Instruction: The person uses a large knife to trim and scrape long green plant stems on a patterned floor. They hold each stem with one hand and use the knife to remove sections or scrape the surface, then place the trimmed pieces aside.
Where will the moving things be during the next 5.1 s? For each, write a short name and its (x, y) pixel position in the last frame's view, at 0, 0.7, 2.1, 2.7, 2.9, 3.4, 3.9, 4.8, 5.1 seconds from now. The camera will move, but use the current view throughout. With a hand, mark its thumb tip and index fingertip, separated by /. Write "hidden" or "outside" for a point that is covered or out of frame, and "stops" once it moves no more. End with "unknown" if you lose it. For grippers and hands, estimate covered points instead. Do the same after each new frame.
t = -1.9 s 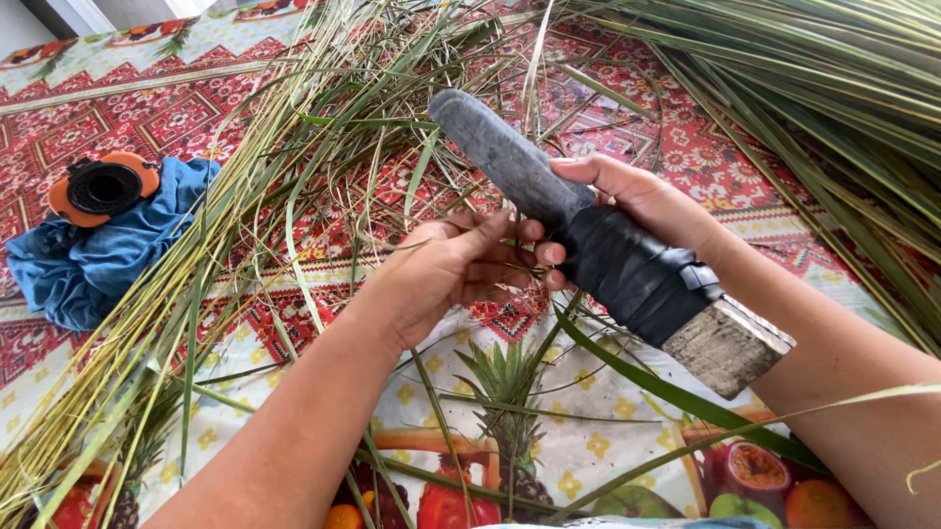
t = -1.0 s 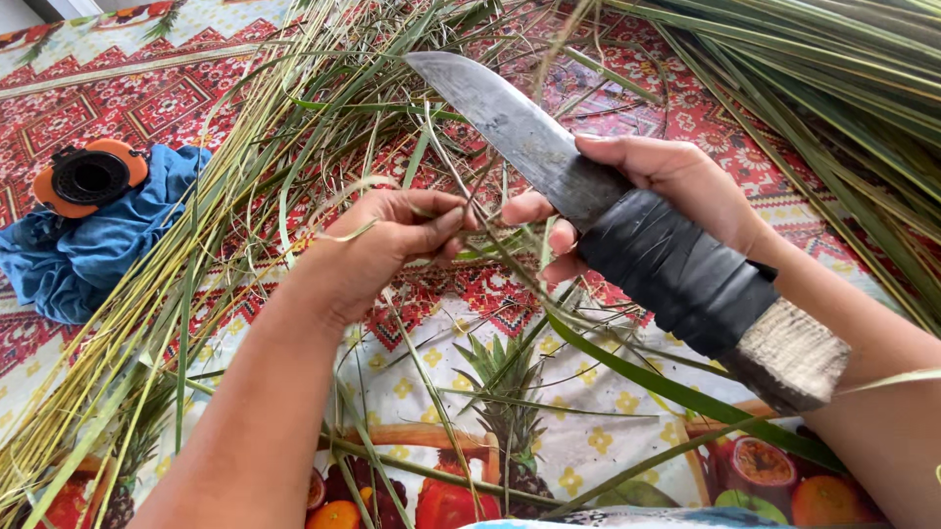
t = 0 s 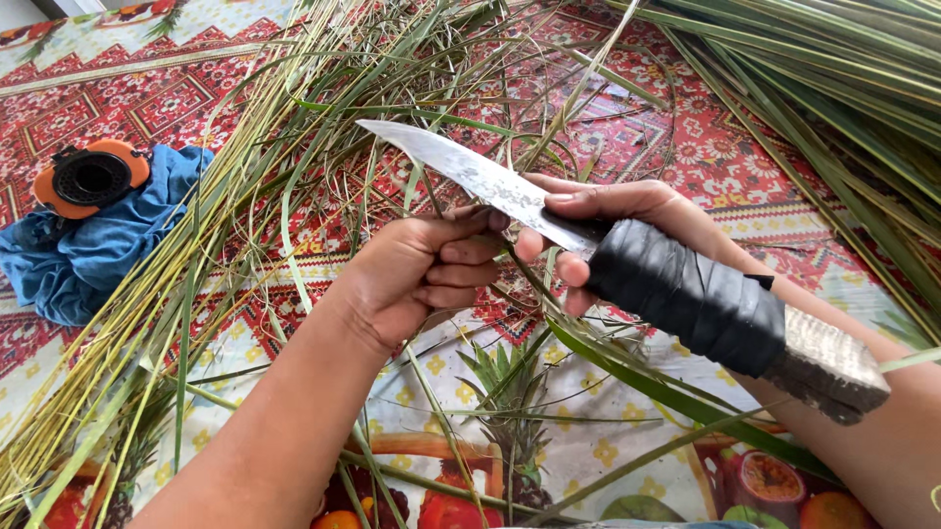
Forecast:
large knife with black-wrapped wooden handle: (625, 262) (680, 181) (660, 187) (716, 144) (739, 139) (773, 132) (780, 115) (608, 162) (605, 161)
thin yellow-green plant stem: (515, 184) (548, 152) (502, 168) (508, 162) (517, 162) (522, 171) (516, 169) (486, 194) (484, 200)
left hand: (479, 210)/(494, 227) (481, 214)/(500, 227) (428, 235)/(434, 249) (375, 262)/(376, 274) (359, 263)/(357, 277) (324, 259)/(328, 265) (309, 251)/(313, 249) (706, 324)/(606, 301) (744, 451)/(682, 370)
right hand: (560, 198)/(504, 201) (642, 118)/(598, 93) (625, 133)/(573, 113) (716, 85)/(683, 103) (734, 87)/(675, 100) (786, 80)/(731, 88) (779, 68)/(721, 71) (605, 115)/(561, 128) (602, 114)/(561, 122)

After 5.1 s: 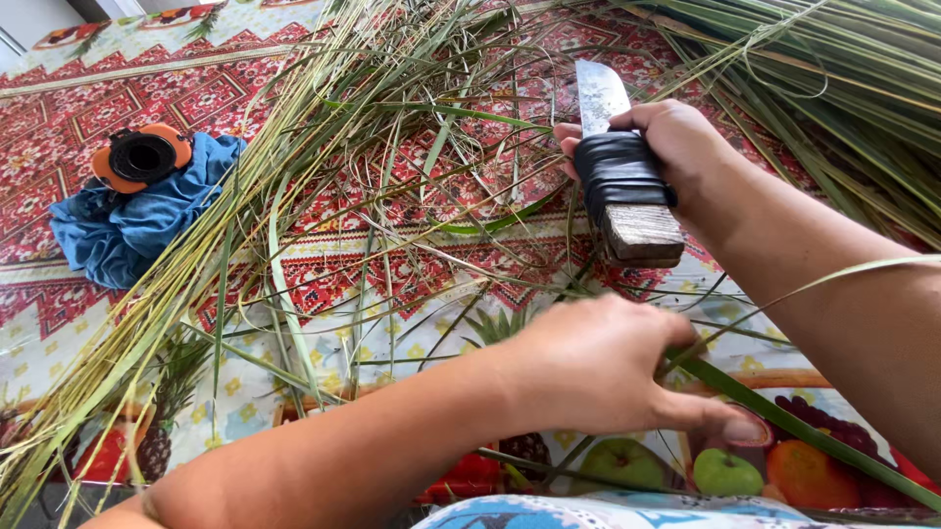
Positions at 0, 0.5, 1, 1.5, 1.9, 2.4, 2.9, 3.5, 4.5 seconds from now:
large knife with black-wrapped wooden handle: (617, 165) (631, 191) (684, 213) (684, 168) (683, 182) (681, 169) (663, 182) (618, 197) (664, 187)
thin yellow-green plant stem: (500, 198) (528, 203) (533, 223) (525, 203) (507, 216) (505, 197) (518, 189) (519, 173) (539, 145)
left hand: (742, 424)/(686, 356) (414, 82)/(433, 118) (371, 147)/(375, 165) (439, 266)/(427, 278) (383, 278)/(329, 266) (395, 207)/(388, 224) (421, 148)/(412, 137) (511, 180)/(505, 189) (482, 176)/(485, 184)
right hand: (616, 120)/(577, 127) (620, 149)/(589, 160) (639, 173)/(601, 199) (655, 133)/(629, 168) (647, 140)/(616, 167) (656, 125)/(618, 145) (632, 142)/(599, 163) (588, 144)/(563, 171) (643, 121)/(607, 110)

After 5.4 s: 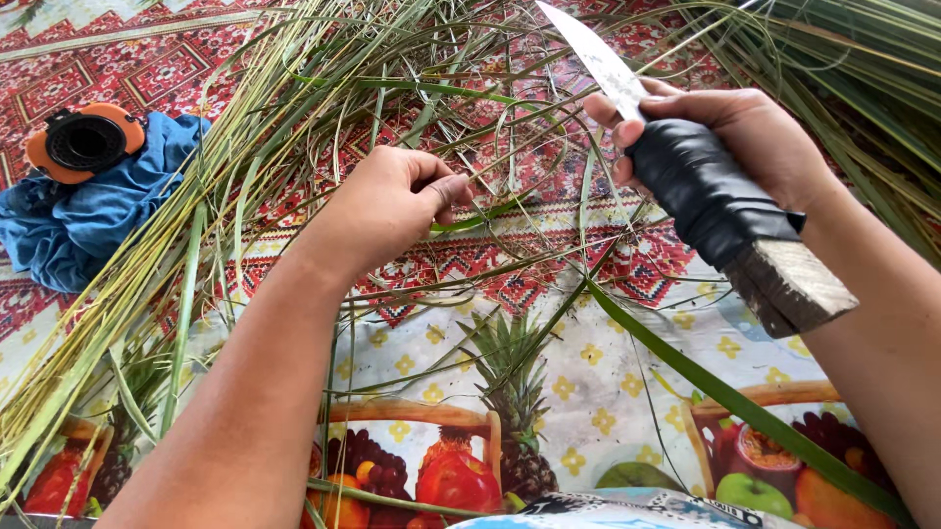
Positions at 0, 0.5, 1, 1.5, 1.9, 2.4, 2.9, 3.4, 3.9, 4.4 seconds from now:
large knife with black-wrapped wooden handle: (681, 162) (602, 259) (706, 139) (617, 249) (622, 223) (714, 143) (617, 233) (714, 135) (699, 152) (685, 167)
thin yellow-green plant stem: (537, 132) (515, 139) (538, 109) (528, 126) (530, 125) (537, 116) (528, 121) (557, 108) (550, 120) (537, 133)
left hand: (461, 184)/(463, 203) (468, 182)/(489, 179) (447, 162)/(457, 189) (461, 168)/(475, 183) (465, 176)/(474, 192) (435, 180)/(438, 200) (482, 151)/(489, 147) (455, 171)/(459, 180) (446, 180)/(453, 191) (448, 185)/(446, 198)
right hand: (653, 100)/(609, 91) (547, 187)/(492, 154) (685, 71)/(633, 44) (567, 175)/(508, 148) (582, 156)/(541, 116) (687, 72)/(649, 39) (573, 156)/(515, 120) (691, 66)/(657, 57) (680, 90)/(659, 57) (652, 103)/(607, 99)

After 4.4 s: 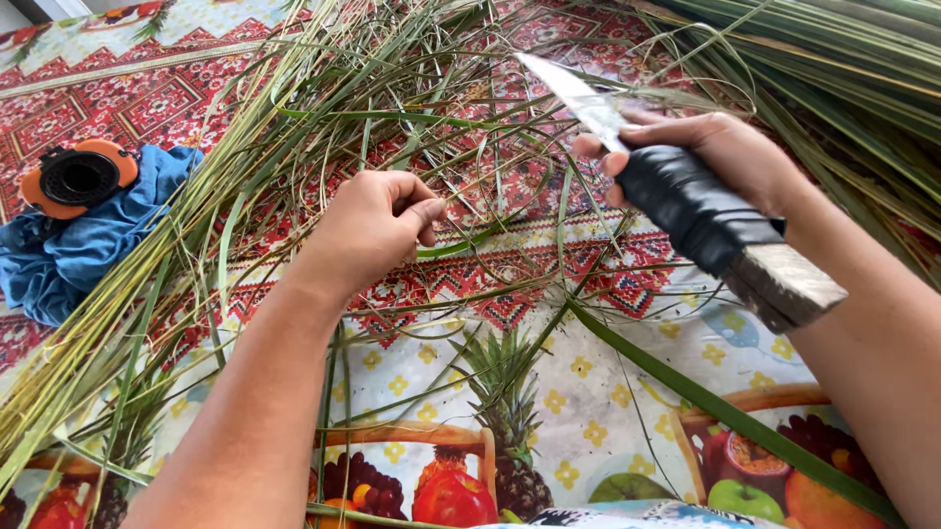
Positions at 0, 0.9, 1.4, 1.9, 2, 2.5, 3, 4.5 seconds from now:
large knife with black-wrapped wooden handle: (666, 184) (690, 146) (587, 256) (674, 166) (689, 148) (674, 174) (590, 250) (710, 153)
thin yellow-green plant stem: (522, 154) (527, 126) (508, 135) (518, 125) (525, 119) (518, 130) (514, 139) (507, 153)
left hand: (437, 206)/(435, 219) (434, 181)/(438, 188) (435, 173)/(440, 184) (429, 171)/(435, 195) (427, 173)/(434, 196) (424, 187)/(431, 200) (474, 184)/(490, 169) (358, 218)/(364, 235)
right hand: (631, 125)/(589, 120) (671, 85)/(638, 78) (534, 208)/(476, 160) (652, 110)/(612, 74) (672, 96)/(635, 69) (646, 112)/(623, 85) (544, 193)/(497, 147) (687, 98)/(663, 95)

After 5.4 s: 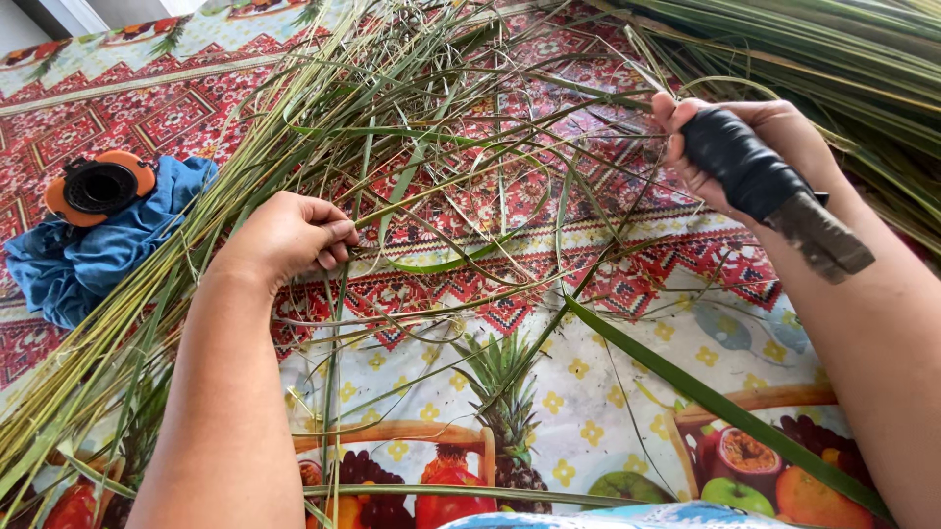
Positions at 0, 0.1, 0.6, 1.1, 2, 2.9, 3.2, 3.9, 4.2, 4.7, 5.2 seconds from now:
large knife with black-wrapped wooden handle: (728, 150) (752, 140) (630, 217) (632, 210) (696, 155) (684, 169) (684, 165) (850, 158) (859, 167) (797, 145) (729, 234)
thin yellow-green plant stem: (507, 150) (500, 151) (491, 155) (518, 149) (322, 140) hidden hidden hidden hidden hidden hidden
left hand: (349, 227)/(353, 240) (339, 223)/(343, 236) (410, 209)/(412, 210) (436, 204)/(441, 199) (303, 175)/(310, 163) (339, 131)/(304, 119) (341, 129)/(303, 125) (692, 106)/(722, 96) (716, 159)/(747, 139) (584, 133)/(590, 139) (574, 126)/(574, 126)
right hand: (711, 104)/(680, 103) (748, 100)/(717, 81) (602, 163)/(556, 144) (598, 158)/(560, 123) (683, 103)/(653, 65) (669, 125)/(641, 63) (668, 117)/(638, 64) (821, 94)/(769, 43) (826, 105)/(771, 40) (766, 87)/(723, 84) (706, 186)/(677, 135)

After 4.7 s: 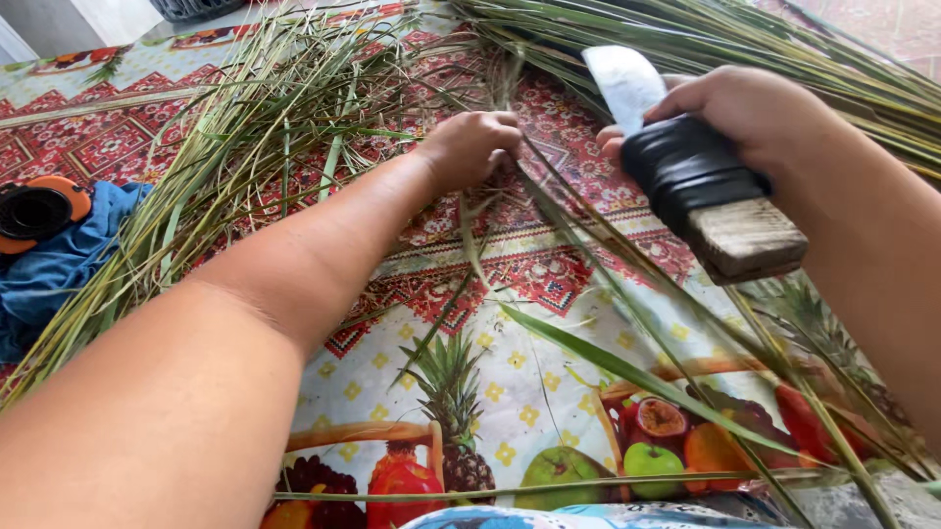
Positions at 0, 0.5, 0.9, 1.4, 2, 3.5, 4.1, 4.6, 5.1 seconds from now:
large knife with black-wrapped wooden handle: (681, 162) (635, 241) (636, 250) (657, 250) (670, 255) (493, 202) (479, 155) (488, 184) (496, 171)
long green leaf with yellow midrib: (588, 257) (578, 272) (592, 279) (604, 273) (572, 255) (401, 209) (338, 157) (373, 168) (364, 162)
left hand: (510, 154)/(516, 159) (497, 149)/(499, 148) (591, 237)/(549, 253) (604, 248)/(563, 254) (573, 224)/(548, 224) (380, 256)/(385, 268) (328, 215)/(359, 219) (330, 238)/(339, 239) (294, 267)/(294, 260)
right hand: (648, 112)/(619, 110) (610, 199)/(585, 155) (607, 211)/(588, 160) (607, 214)/(573, 172) (618, 217)/(595, 175) (471, 164)/(452, 148) (450, 84)/(428, 71) (463, 141)/(436, 63) (482, 137)/(467, 33)

